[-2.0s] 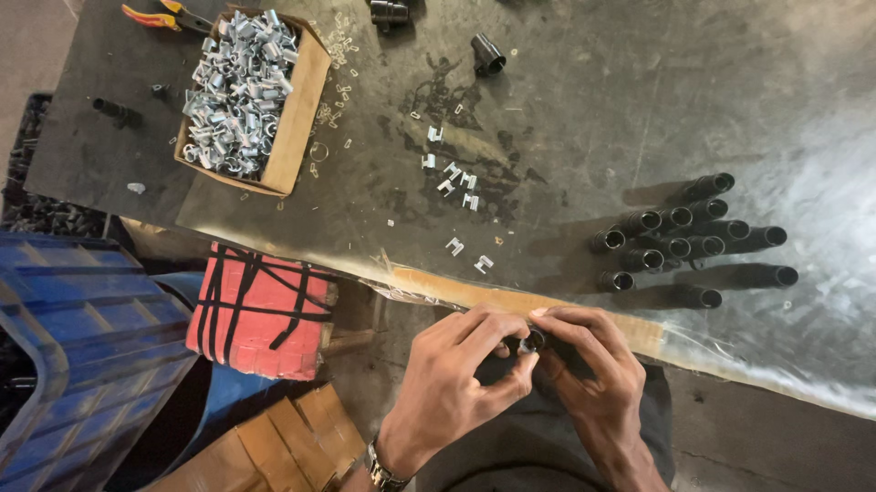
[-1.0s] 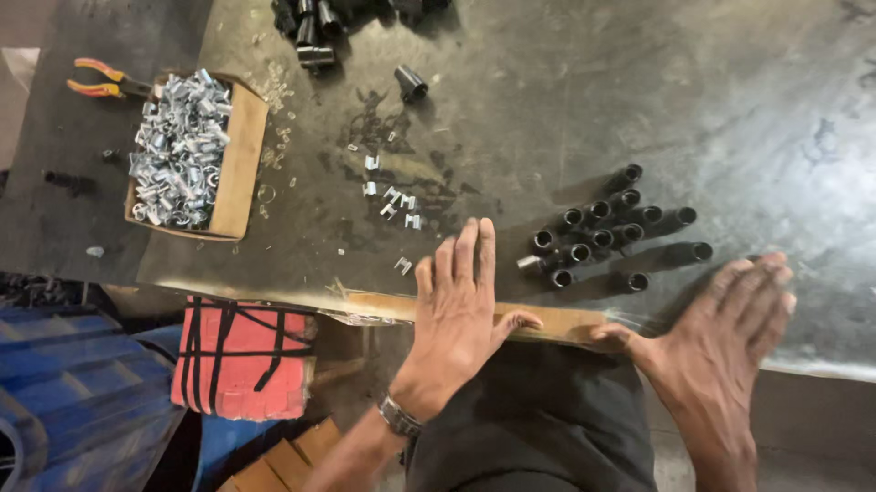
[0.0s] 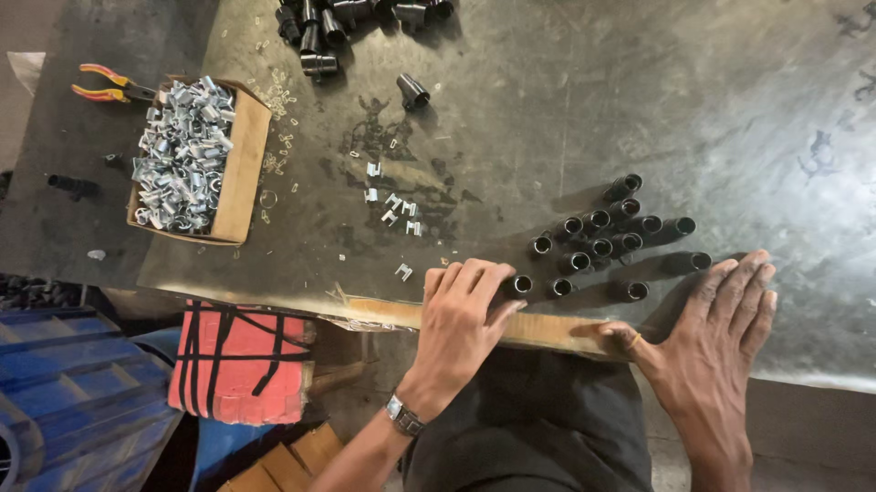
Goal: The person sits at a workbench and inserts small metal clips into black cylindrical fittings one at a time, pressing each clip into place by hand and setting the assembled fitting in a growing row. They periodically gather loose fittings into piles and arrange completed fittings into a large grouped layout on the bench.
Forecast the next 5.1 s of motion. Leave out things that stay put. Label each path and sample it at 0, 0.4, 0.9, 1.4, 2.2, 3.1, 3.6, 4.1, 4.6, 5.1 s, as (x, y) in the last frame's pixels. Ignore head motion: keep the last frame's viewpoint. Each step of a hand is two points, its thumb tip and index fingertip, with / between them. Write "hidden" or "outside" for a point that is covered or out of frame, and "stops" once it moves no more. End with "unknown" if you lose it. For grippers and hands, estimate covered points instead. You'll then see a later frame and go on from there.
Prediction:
black cylindrical fitting: (517, 286) (520, 288) (570, 267) (578, 258) outside hidden hidden hidden hidden hidden
group of upright black fittings: (612, 241) (612, 241) (624, 238) (633, 233) outside outside outside hidden hidden hidden
bunch of loose black fittings: (345, 22) (345, 22) (345, 22) (345, 22) (345, 22) (345, 22) (345, 22) (345, 22) (345, 22) outside
left hand: (522, 304)/(508, 263) (545, 339)/(488, 214) (606, 297)/(555, 169) (609, 286)/(573, 160) outside outside outside (476, 183)/(477, 113) (374, 76)/(340, 19) outside
right hand: (599, 328)/(735, 259) (588, 339)/(737, 260) (605, 308)/(750, 219) (620, 300)/(758, 206) outside unknown

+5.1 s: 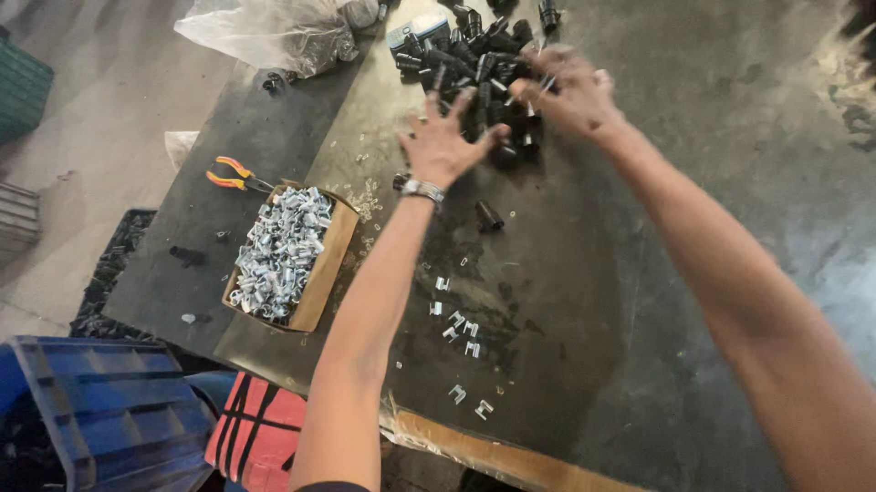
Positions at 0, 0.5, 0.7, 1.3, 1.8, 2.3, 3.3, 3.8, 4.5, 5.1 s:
bunch of loose black fittings: (493, 120) (556, 234) (551, 265) (550, 274) stops
black cylindrical fitting: hidden hidden hidden hidden outside outside (830, 367) outside stops
black cylindrical fitting: hidden hidden hidden hidden hidden hidden hidden hidden (644, 437) (591, 489)
small metal clip: hidden hidden hidden hidden (510, 457) outside hidden hidden hidden hidden
small metal clip: (457, 394) (457, 394) (457, 394) (457, 394) (457, 394) (457, 394) (457, 394) (457, 392) (525, 431) (573, 483)
left hand: (512, 127)/(471, 80) (566, 268)/(560, 205) (516, 274)/(516, 230) (485, 392)/(479, 378) (532, 467)/(525, 449) outside (483, 420)/(467, 384) (463, 413)/(459, 389) (527, 461)/(523, 433) outside/(567, 480)
right hand: (499, 90)/(517, 46) (563, 285)/(577, 221) (566, 329)/(585, 256) (509, 370)/(509, 334) outside/(626, 456) outside/(608, 477) (808, 373)/(824, 361) (710, 372)/(715, 345) (621, 453)/(637, 421) outside/(608, 472)

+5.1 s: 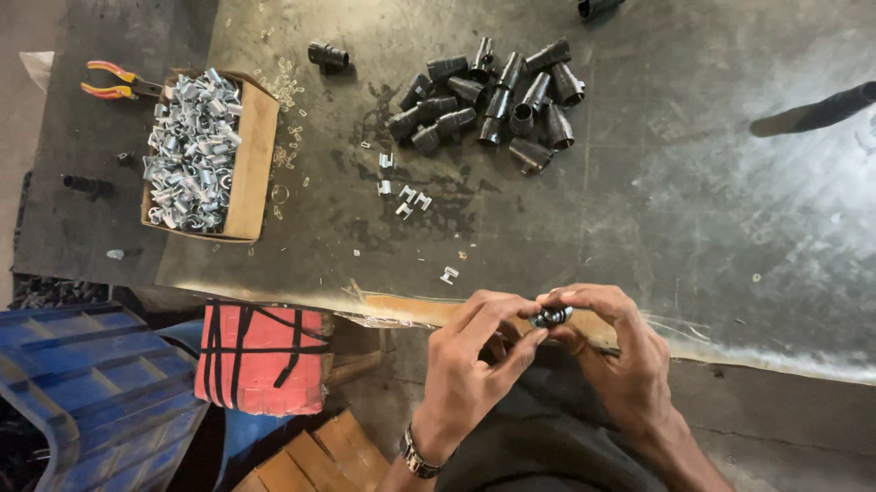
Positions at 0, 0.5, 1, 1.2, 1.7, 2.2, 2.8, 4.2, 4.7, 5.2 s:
black cylindrical fitting: (556, 314) (552, 313) (546, 311) (545, 307) (563, 300) (561, 307) (584, 297) (745, 206) (764, 186) (764, 186)
black cylindrical fitting: (530, 154) (530, 154) (530, 154) (530, 154) (530, 154) (530, 154) (530, 154) (530, 154) (528, 155) (573, 289)
small metal clip: (541, 318) (532, 317) (527, 314) (527, 311) (522, 304) (535, 299) (542, 303) hidden hidden hidden
small metal clip: (449, 275) (449, 275) (449, 275) (449, 275) (449, 275) (449, 275) (449, 275) hidden (459, 273) (481, 289)
left hand: (540, 331)/(531, 307) (538, 327)/(534, 302) (529, 320)/(523, 302) (531, 318)/(523, 303) (531, 316)/(516, 297) (528, 309)/(521, 287) (540, 320)/(540, 291) (463, 270)/(454, 244) (467, 284)/(459, 263) (486, 303)/(478, 272)
right hand: (552, 327)/(570, 294) (554, 327)/(575, 292) (546, 324)/(565, 294) (545, 323)/(565, 294) (557, 318)/(590, 282) (548, 321)/(564, 282) (586, 317)/(594, 285) (729, 226)/(761, 202) (531, 191)/(552, 154) (580, 290)/(573, 264)

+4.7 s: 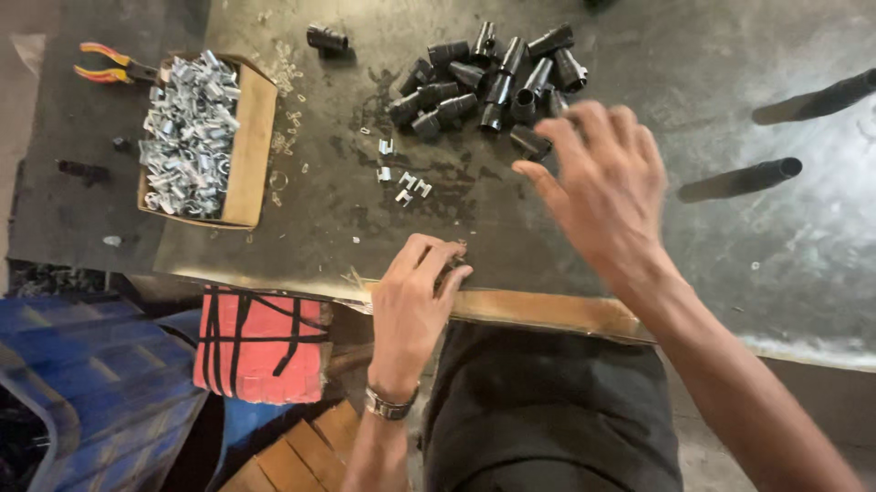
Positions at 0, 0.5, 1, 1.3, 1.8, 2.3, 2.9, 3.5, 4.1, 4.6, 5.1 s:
black cylindrical fitting: (530, 141) (571, 274) (582, 299) (571, 301) (661, 269) (829, 184) stops
black cylindrical fitting: hidden hidden hidden hidden hidden (557, 111) (606, 207) (591, 282) (593, 291) (566, 309) (561, 312)
small metal clip: (458, 260) (475, 274) (545, 306) (552, 305) hidden hidden hidden hidden hidden hidden hidden
small metal clip: (423, 187) (423, 187) (423, 187) (423, 187) (423, 187) (423, 187) (445, 220) (487, 259) (560, 304) (546, 320) (545, 316)
left hand: (467, 270)/(459, 248) (486, 288)/(478, 257) (554, 319)/(542, 289) (562, 317)/(549, 289) (549, 315)/(520, 240) (422, 204)/(403, 176) (449, 231)/(439, 210) (492, 270)/(491, 247) (567, 316)/(561, 289) (553, 330)/(537, 303) (567, 334)/(550, 280)
right hand: (532, 177)/(554, 139) (580, 276)/(573, 251) (582, 307)/(584, 280) (573, 312)/(575, 282) (651, 271)/(671, 251) (710, 221)/(753, 196) (594, 214)/(611, 196) (601, 276)/(610, 230) (591, 313)/(600, 281) (562, 326)/(570, 290) (560, 326)/(568, 291)

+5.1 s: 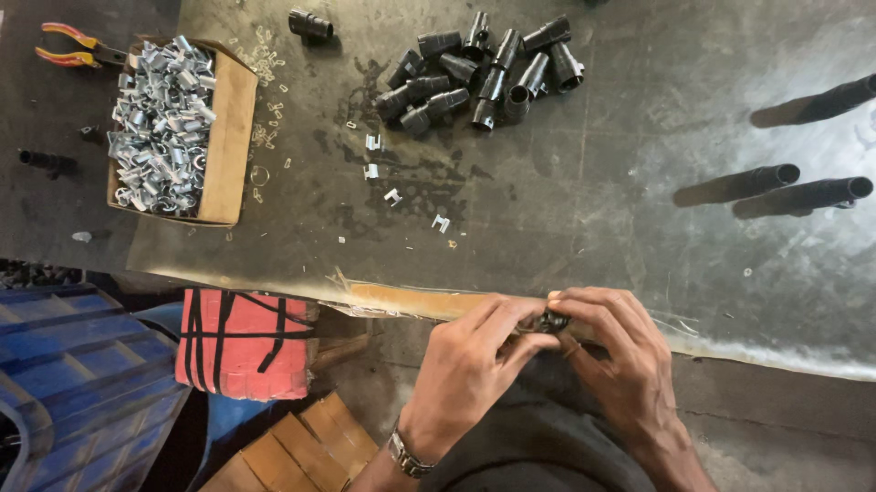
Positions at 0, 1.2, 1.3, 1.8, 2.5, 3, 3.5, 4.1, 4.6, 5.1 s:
black cylindrical fitting: (553, 321) (762, 227) stops
black cylindrical fitting: hidden hidden hidden hidden (600, 210) (590, 262) (576, 270) (550, 297) (553, 306) (708, 260)
black cylindrical fitting: hidden hidden hidden (565, 140) (495, 156) stops
small metal clip: (441, 223) hidden hidden hidden (436, 234) (463, 294) (508, 298) (521, 311) (538, 309) hidden
left hand: (559, 347)/(542, 290) (486, 222)/(473, 183) (480, 212)/(466, 172) (515, 193)/(517, 147) (450, 241)/(439, 224) (479, 297)/(472, 281) (517, 307)/(509, 286) (523, 324)/(514, 300) (542, 322)/(534, 299) (474, 274)/(458, 237)
right hand: (551, 335)/(560, 300) (749, 242)/(785, 215) (741, 241)/(782, 210) (617, 281)/(637, 246) (600, 245)/(582, 195) (578, 277)/(591, 242) (583, 268)/(587, 236) (557, 317)/(555, 277) (559, 323)/(561, 289) (682, 275)/(724, 265)

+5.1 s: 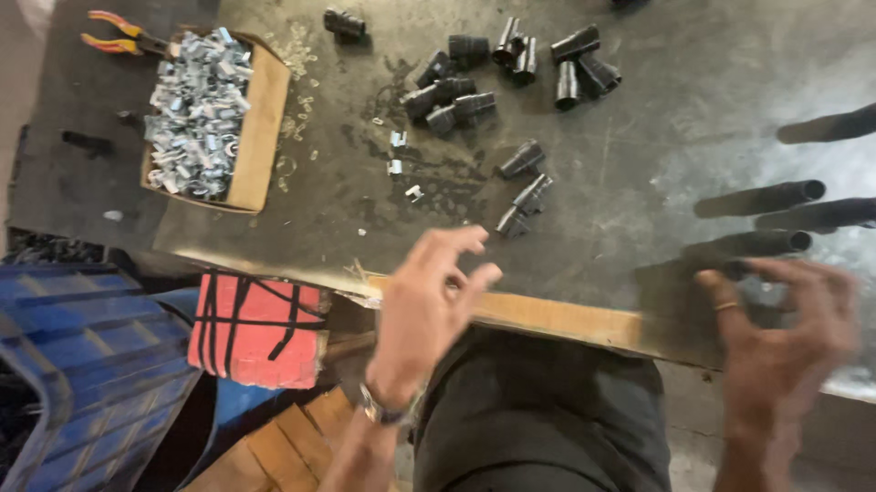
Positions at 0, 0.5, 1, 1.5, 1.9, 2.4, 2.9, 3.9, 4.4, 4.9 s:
black cylindrical fitting: (725, 271) (735, 254) stops
black cylindrical fitting: (512, 221) (512, 221) (566, 253) (554, 298) (555, 300) (594, 277) (644, 227) (659, 208) stops
black cylindrical fitting: (532, 191) (532, 191) (532, 191) (532, 191) (532, 191) (532, 191) (532, 191) (540, 265) (536, 284) (532, 290)
small metal clip: (413, 193) (444, 228) (483, 276) (534, 299) (542, 304) hidden hidden hidden hidden hidden
small metal clip: (394, 167) (394, 167) (394, 167) (394, 167) (394, 167) (394, 167) (394, 167) (465, 239) (503, 278) (515, 289)
left hand: (493, 270)/(479, 233) (449, 232)/(441, 219) (480, 283)/(471, 266) (531, 308)/(522, 285) (539, 313)/(531, 291) (553, 315)/(541, 259) (515, 280)/(505, 242) (451, 275)/(456, 254) (502, 295)/(501, 271) (521, 302)/(514, 278)
right hand: (699, 285)/(742, 276) (544, 278)/(587, 277) (552, 273)/(569, 224) (549, 312)/(565, 283) (555, 317)/(566, 285) (577, 294)/(599, 269) (622, 240)/(662, 219) (516, 280)/(539, 252) (521, 294)/(548, 273) (526, 302)/(545, 280)

